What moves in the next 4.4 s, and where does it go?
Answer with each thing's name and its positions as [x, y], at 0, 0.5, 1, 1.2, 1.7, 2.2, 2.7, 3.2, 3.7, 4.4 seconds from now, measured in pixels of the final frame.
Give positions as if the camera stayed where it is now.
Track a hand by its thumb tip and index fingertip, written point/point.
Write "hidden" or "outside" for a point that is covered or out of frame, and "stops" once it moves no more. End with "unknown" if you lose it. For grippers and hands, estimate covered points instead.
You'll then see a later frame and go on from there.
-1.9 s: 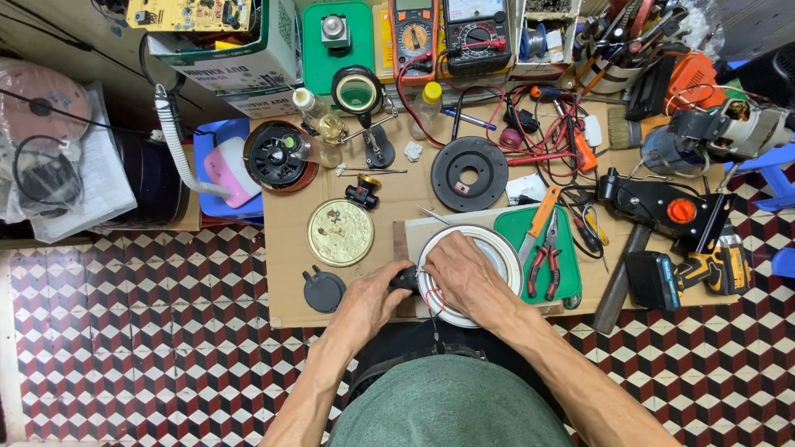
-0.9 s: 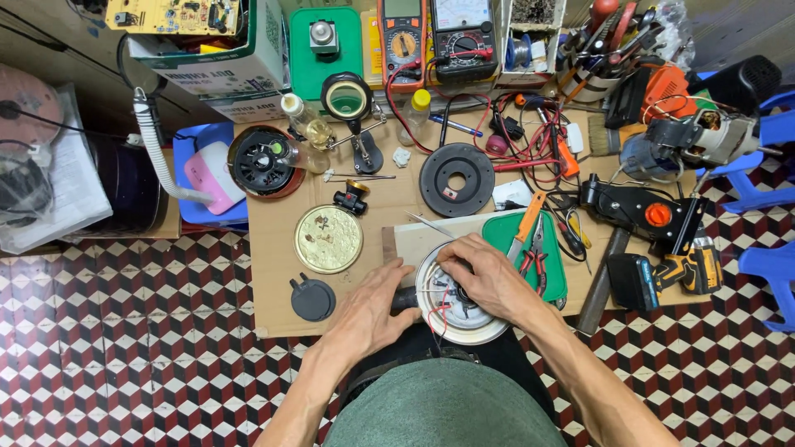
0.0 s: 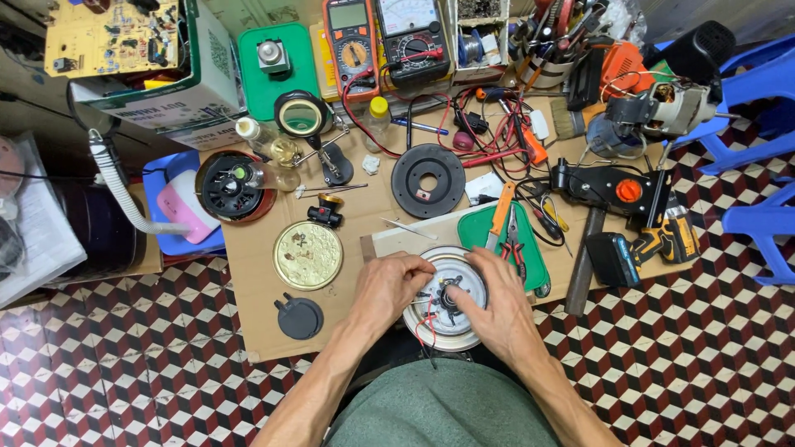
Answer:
stainless steel electric kettle with black handle: [448, 299] [447, 298] [445, 299] [444, 299] [440, 297] [437, 299] [436, 302] [425, 281] [414, 285] [416, 283]
left hand: [428, 277]/[431, 268] [418, 286]/[422, 276] [424, 288]/[426, 283] [423, 288]/[424, 282] [418, 293]/[417, 282] [416, 296]/[419, 282] [413, 297]/[415, 285] [401, 290]/[402, 281] [385, 294]/[391, 284] [397, 309]/[402, 292]
right hand: [453, 292]/[471, 260] [442, 312]/[455, 273] [443, 314]/[450, 274] [441, 314]/[447, 271] [436, 315]/[439, 274] [434, 317]/[435, 274] [428, 320]/[431, 277] [471, 258]/[467, 241] [491, 282]/[481, 274] [465, 277]/[462, 263]

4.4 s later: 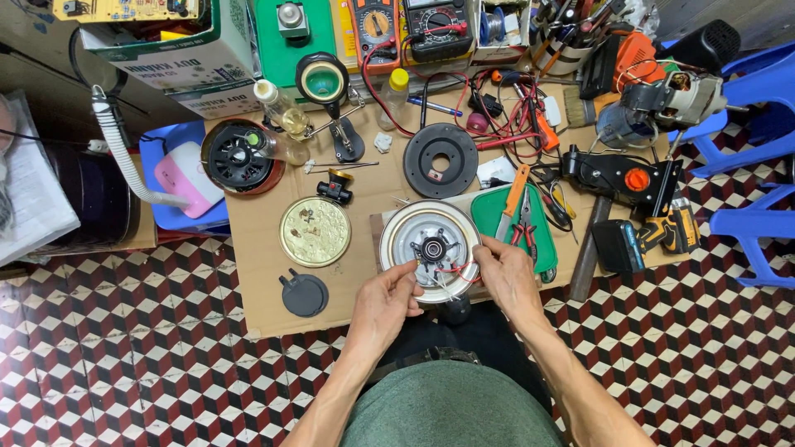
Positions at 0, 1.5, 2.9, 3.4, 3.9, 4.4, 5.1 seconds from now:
left hand: [412, 277]/[415, 263] [423, 278]/[427, 236] [418, 281]/[430, 238] [420, 280]/[429, 236] [428, 268]/[435, 225] stops
right hand: [479, 247]/[474, 236] [443, 285]/[446, 267] [442, 281]/[450, 290] [441, 280]/[442, 290] [458, 274]/[459, 288] [448, 263]/[456, 265] [451, 261]/[458, 263]

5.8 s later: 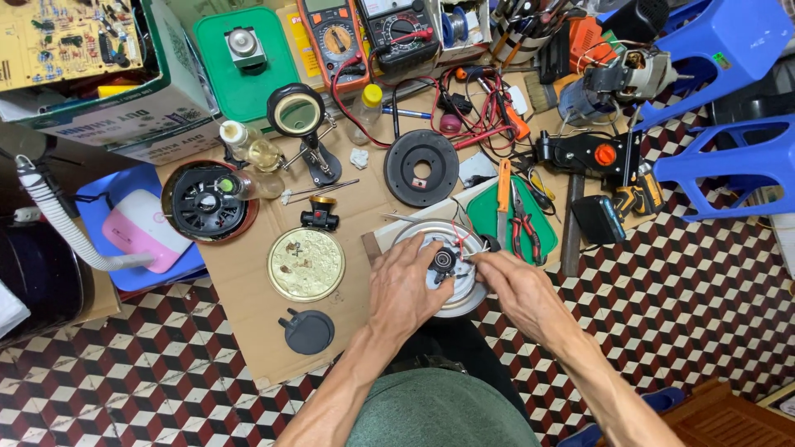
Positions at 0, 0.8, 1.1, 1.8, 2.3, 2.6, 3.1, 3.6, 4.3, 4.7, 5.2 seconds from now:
stainless steel electric kettle with black handle: [439, 268] [457, 290] [463, 293] [469, 295] [469, 295] [469, 294] [468, 294] [434, 304] [441, 253] [434, 260] [388, 273]
yellow and black cordless drill: [624, 200] [624, 200] [624, 200] [624, 200] [624, 200] [624, 200] [624, 200] [624, 200] [624, 200] [624, 200] [587, 207]
left hand: [449, 283]/[436, 243] [472, 307]/[455, 268] [481, 314]/[467, 271] [501, 319]/[489, 275] [502, 318]/[491, 275] [503, 318]/[490, 274] [499, 317]/[489, 271] [444, 324]/[434, 286] [423, 284]/[448, 233] [444, 275]/[445, 243] [386, 293]/[388, 267]
right hand: [479, 273]/[472, 271] [510, 271]/[501, 274] [522, 267]/[514, 263] [524, 301]/[522, 286] [531, 284]/[537, 262] [540, 284]/[545, 263] [523, 297]/[529, 269] [484, 252]/[480, 266] [447, 275]/[441, 238] [535, 254]/[531, 238] [595, 207]/[594, 213]

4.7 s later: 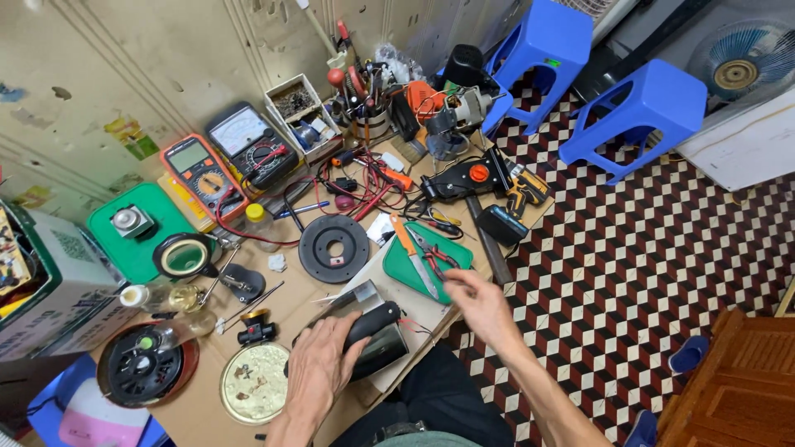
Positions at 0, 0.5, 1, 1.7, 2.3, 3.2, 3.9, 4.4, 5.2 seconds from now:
stainless steel electric kettle with black handle: [352, 333] [341, 370] [347, 359] [358, 340] stops
yellow and black cordless drill: [517, 201] [512, 224] [527, 221] [582, 307] [544, 358] [490, 321] [452, 323] [469, 323] [489, 328]
left hand: [366, 343]/[356, 314] [354, 379]/[347, 353] unknown
right hand: [447, 290]/[443, 277] [519, 222]/[521, 226] [521, 213]/[523, 217] [559, 300]/[557, 281] [521, 374]/[520, 348] [491, 355]/[478, 286] [463, 357]/[428, 296] [464, 360]/[455, 334] [476, 367]/[474, 328]

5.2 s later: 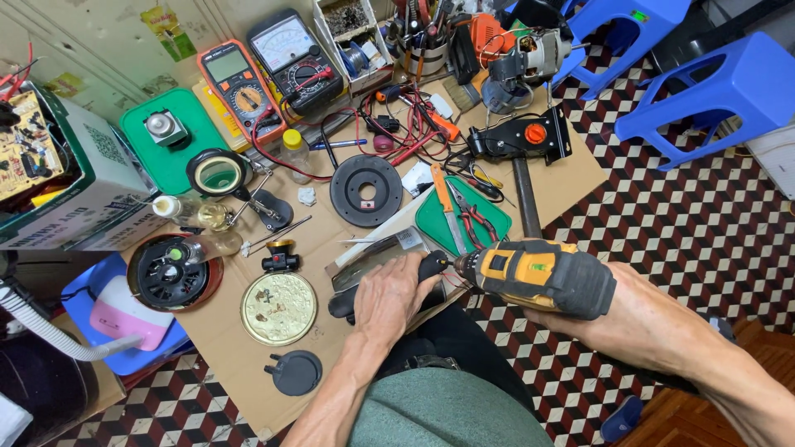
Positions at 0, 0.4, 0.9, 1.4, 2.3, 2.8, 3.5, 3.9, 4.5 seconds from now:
stainless steel electric kettle with black handle: [385, 278] [383, 280] [379, 282] [378, 281] [379, 306] [379, 306] [389, 267] [395, 272] [401, 278]
yellow and black cordless drill: [553, 286] [610, 306] [571, 273] [579, 295] [617, 265] [604, 176] [576, 170] stops
left hand: [438, 281]/[417, 264] [436, 276]/[417, 256] [434, 274]/[416, 253] [433, 267]/[414, 246] [427, 218]/[426, 212] [401, 282]/[407, 276] [425, 291]/[416, 261] [423, 270]/[409, 246] [414, 261]/[396, 240]
right hand: [525, 323]/[526, 284] [571, 315]/[571, 297] [544, 264]/[534, 252] [566, 284]/[546, 268] [612, 247]/[609, 235] [604, 167]/[593, 165] [492, 241]/[483, 234] [448, 269]/[437, 260] [442, 261]/[439, 259]

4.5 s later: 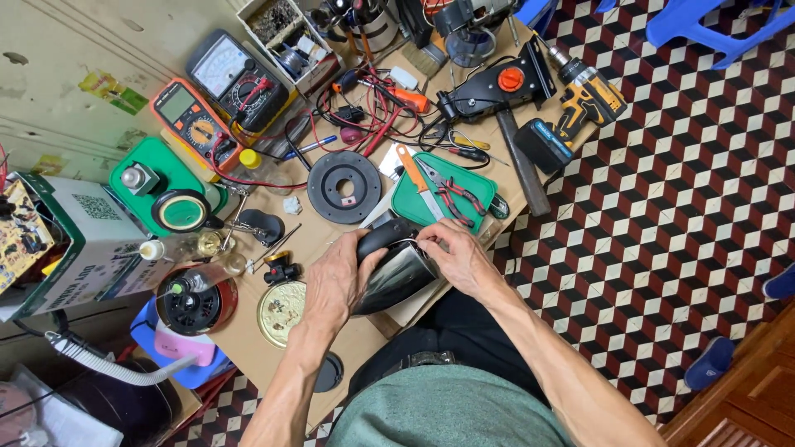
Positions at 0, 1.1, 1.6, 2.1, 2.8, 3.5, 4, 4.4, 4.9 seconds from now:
stainless steel electric kettle with black handle: [388, 267] [384, 266] [379, 274] [382, 277] [382, 277] [387, 286] stops
left hand: [383, 254]/[363, 236] [371, 253]/[351, 235] [349, 269]/[335, 253] [348, 273]/[336, 255] [345, 276]/[332, 260] [322, 284]/[334, 298] [317, 302]/[327, 327] stops
right hand: [421, 245]/[420, 243] [411, 242]/[407, 247] [397, 238]/[393, 246] [391, 238]/[391, 236] [393, 238]/[395, 247] [392, 281]/[389, 284] [370, 297]/[364, 291] [368, 303]/[367, 298] [405, 299]/[408, 298]

